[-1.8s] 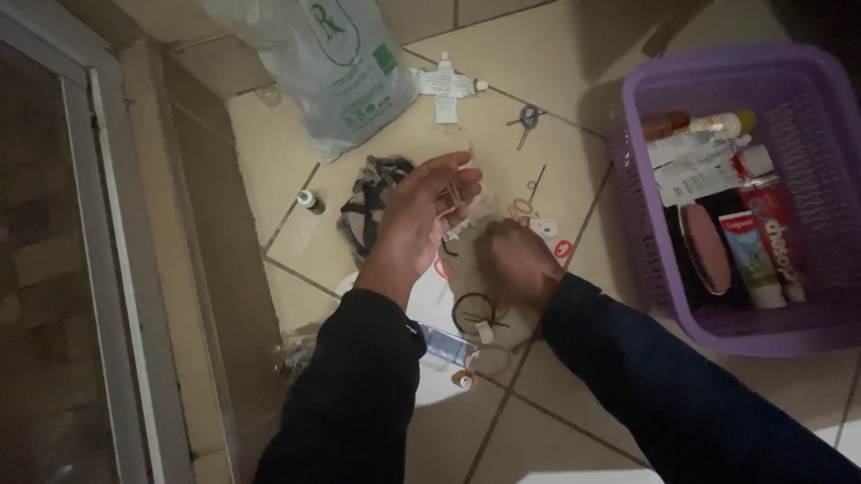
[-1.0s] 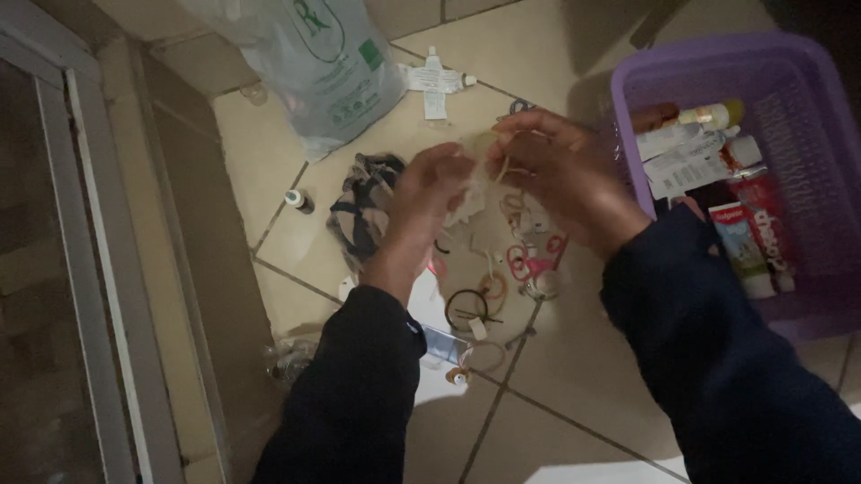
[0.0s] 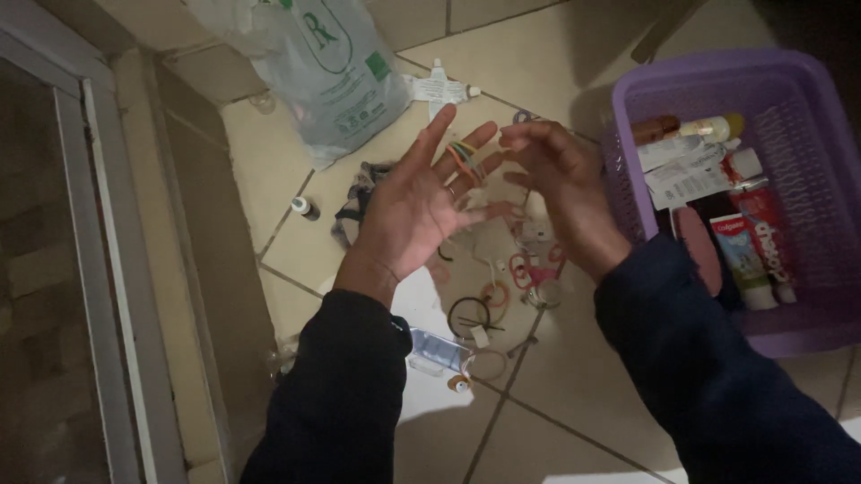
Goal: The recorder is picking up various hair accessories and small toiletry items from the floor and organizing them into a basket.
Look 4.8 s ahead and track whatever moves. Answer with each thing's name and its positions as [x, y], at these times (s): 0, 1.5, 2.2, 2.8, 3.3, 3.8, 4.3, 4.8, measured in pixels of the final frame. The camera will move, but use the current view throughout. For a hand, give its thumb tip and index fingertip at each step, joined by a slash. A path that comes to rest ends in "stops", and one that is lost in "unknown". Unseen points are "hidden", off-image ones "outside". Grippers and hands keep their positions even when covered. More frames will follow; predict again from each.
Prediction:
bunch of multicolored hair ties: [464, 163] [438, 200] [435, 200] [432, 201] [445, 199] [450, 197] [441, 200] [438, 199]
black hair tie: [470, 317] [478, 279] [497, 147] [446, 171] [449, 193] hidden hidden hidden
yellow hair tie: [492, 298] [492, 298] [492, 298] [492, 298] [492, 298] [492, 298] [487, 235] [478, 182]
left hand: [421, 135]/[456, 102] [442, 167]/[454, 160] [447, 164]/[452, 151] [440, 160]/[440, 130] [447, 177]/[462, 143] [451, 171]/[460, 148] [445, 170]/[453, 157] [445, 178]/[450, 164]
right hand: [524, 148]/[513, 137] [501, 290]/[501, 264] [502, 164]/[516, 136] [509, 196]/[509, 188] [515, 269]/[519, 257] [498, 284]/[524, 265] [526, 223]/[522, 214] [527, 175]/[523, 167]

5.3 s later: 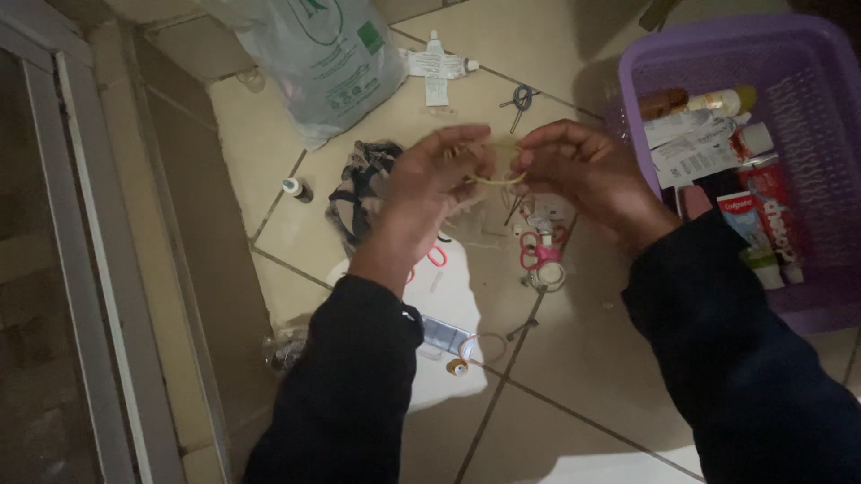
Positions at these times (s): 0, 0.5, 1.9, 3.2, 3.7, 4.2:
bunch of multicolored hair ties: [455, 156] [494, 185] [500, 177] hidden [400, 160] hidden
crumpled white cloth: [465, 192] [465, 192] [465, 192] [465, 192] [486, 95] [482, 131]
left hand: [478, 151]/[484, 133] [509, 177]/[535, 138] [508, 181]/[520, 129] [424, 152]/[428, 139] [397, 132]/[403, 119] [403, 131]/[409, 117]
right hand: [533, 157]/[525, 151] [516, 161]/[496, 149] [512, 200]/[496, 157] [472, 229]/[460, 209] [527, 138]/[519, 119] [523, 128]/[516, 104]

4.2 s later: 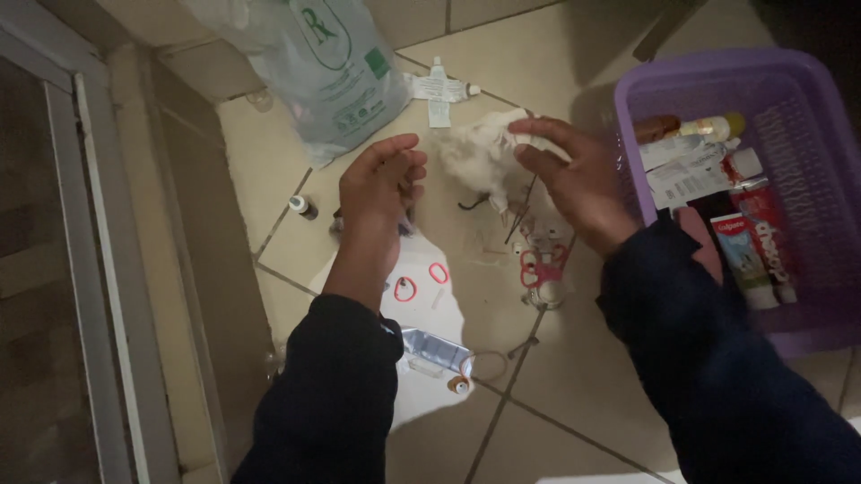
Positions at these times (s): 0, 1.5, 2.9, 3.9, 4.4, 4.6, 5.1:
bunch of multicolored hair ties: hidden [382, 175] [425, 162] [406, 198] [411, 203] [415, 205] [422, 191]
crumpled white cloth: [480, 155] [406, 162] stops
blue-gray hair tie: [516, 125] [516, 125] [450, 174] hidden hidden hidden hidden
coral pink hair tie: [439, 273] [439, 273] [439, 273] [439, 273] [441, 242] [455, 199] [454, 192]
left hand: [407, 155]/[413, 142] [408, 171]/[413, 158] [447, 172]/[448, 140] [404, 169]/[417, 155] [407, 170]/[422, 167] [414, 172]/[428, 169] [455, 188]/[453, 176]
right hand: [519, 151]/[513, 130] [503, 171]/[503, 153] [472, 189]/[476, 183] [448, 269]/[447, 267] [448, 250]/[452, 245] [470, 197]/[464, 185] [479, 181]/[490, 167]

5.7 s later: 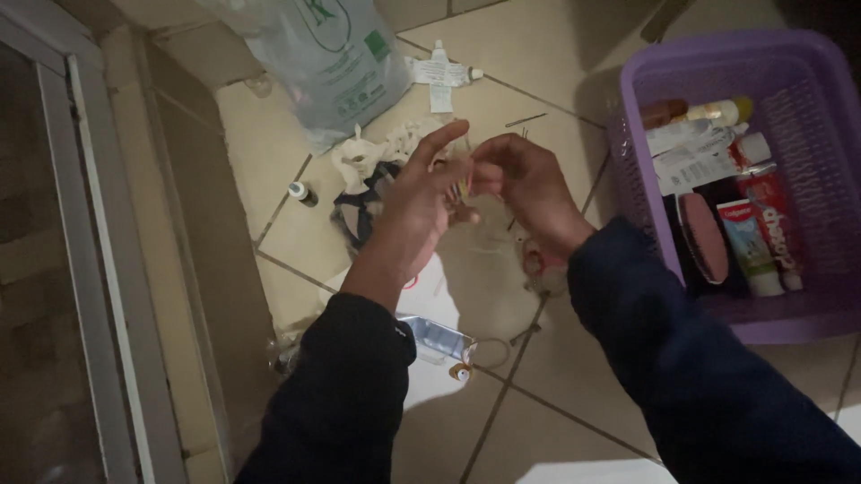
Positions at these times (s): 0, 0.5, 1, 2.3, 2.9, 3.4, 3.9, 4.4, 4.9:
bunch of multicolored hair ties: [456, 190] [449, 196] hidden [441, 181] [434, 178] [442, 178] [444, 179] [453, 180] [452, 173]
left hand: [456, 152]/[469, 128] [458, 170]/[467, 157] [466, 174]/[472, 168] [482, 179]/[487, 175] [482, 170]/[486, 173] [487, 171]/[485, 169] [488, 187]/[483, 167] [491, 190]/[492, 164] [489, 179]/[490, 152]
right hand: [487, 175]/[476, 159] [521, 183]/[516, 178] [527, 244]/[538, 239] [508, 183]/[496, 179] [510, 186]/[502, 183] [499, 183]/[504, 178] [508, 185]/[508, 176] [507, 192]/[508, 182] [522, 177]/[533, 168]

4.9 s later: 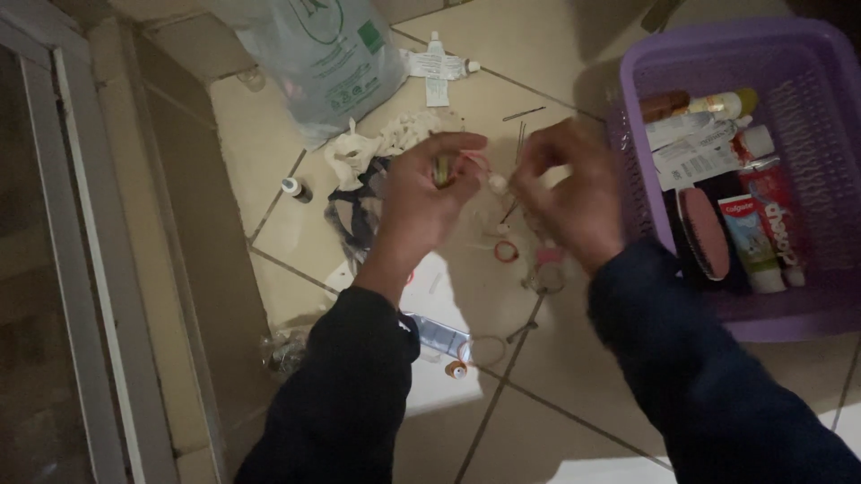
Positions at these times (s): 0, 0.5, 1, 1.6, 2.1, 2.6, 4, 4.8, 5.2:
bunch of multicolored hair ties: [443, 169] [442, 172] [453, 178] [434, 172] [435, 159] [431, 161] [430, 144] [438, 143] [416, 145]
coral pink hair tie: [463, 163] [458, 168] [466, 173] [450, 168] [458, 153] hidden [415, 148] [424, 148] [406, 146]
red hair tie: [506, 251] [506, 251] [506, 251] [506, 251] [506, 251] [506, 251] [494, 167] [500, 165] [473, 169]
left hand: [481, 175]/[481, 147] [481, 177]/[479, 148] [489, 185]/[492, 156] [470, 180]/[469, 145] [471, 163]/[471, 134] [463, 171]/[468, 131] [486, 179]/[483, 170] [484, 171]/[477, 168] [461, 161]/[458, 164]
right hand: [515, 172]/[526, 162] [502, 182]/[500, 171] [498, 191]/[507, 179] [523, 163]/[515, 169] [495, 180]/[490, 176] [509, 203]/[493, 205] [526, 161]/[519, 150] [524, 158]/[530, 155] [595, 138]/[585, 130]

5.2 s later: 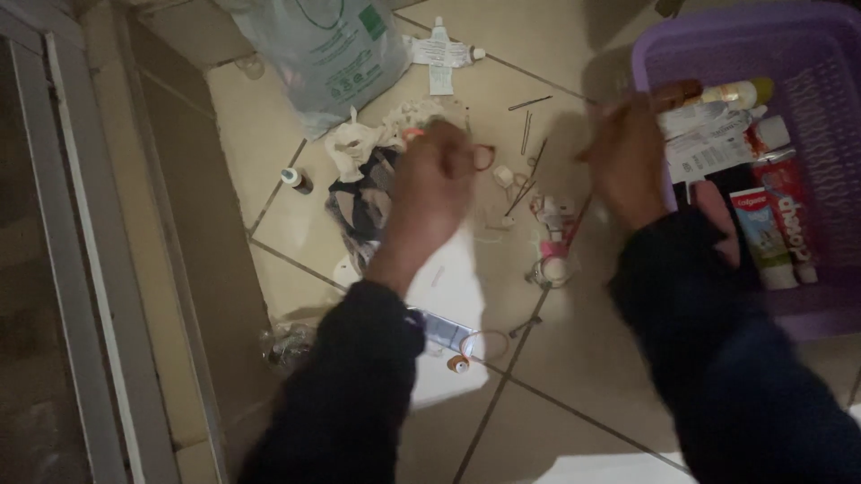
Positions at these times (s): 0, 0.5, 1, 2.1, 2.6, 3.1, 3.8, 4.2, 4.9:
bunch of multicolored hair ties: [421, 133] [407, 140] [441, 172] [439, 170] [437, 168] [434, 168] [429, 167] [409, 157] [424, 160]
red hair tie: [482, 157] [477, 162] [472, 156] [476, 146] [475, 152] [418, 107] [467, 149] [458, 142] [475, 157]
left hand: [468, 149]/[465, 153] [465, 152]/[459, 158] [488, 165]/[478, 172] [480, 162]/[476, 172] [484, 157]/[484, 160] [426, 129]/[434, 140] [472, 161]/[473, 165] [451, 142]/[458, 142] [470, 153]/[470, 158]
right hand: [604, 127]/[594, 119] [505, 156]/[497, 142] [490, 163]/[495, 166] [501, 151]/[492, 136] [497, 159]/[493, 148] [560, 140]/[559, 136] [487, 154]/[481, 146] [521, 127]/[515, 131] [488, 155]/[486, 146]

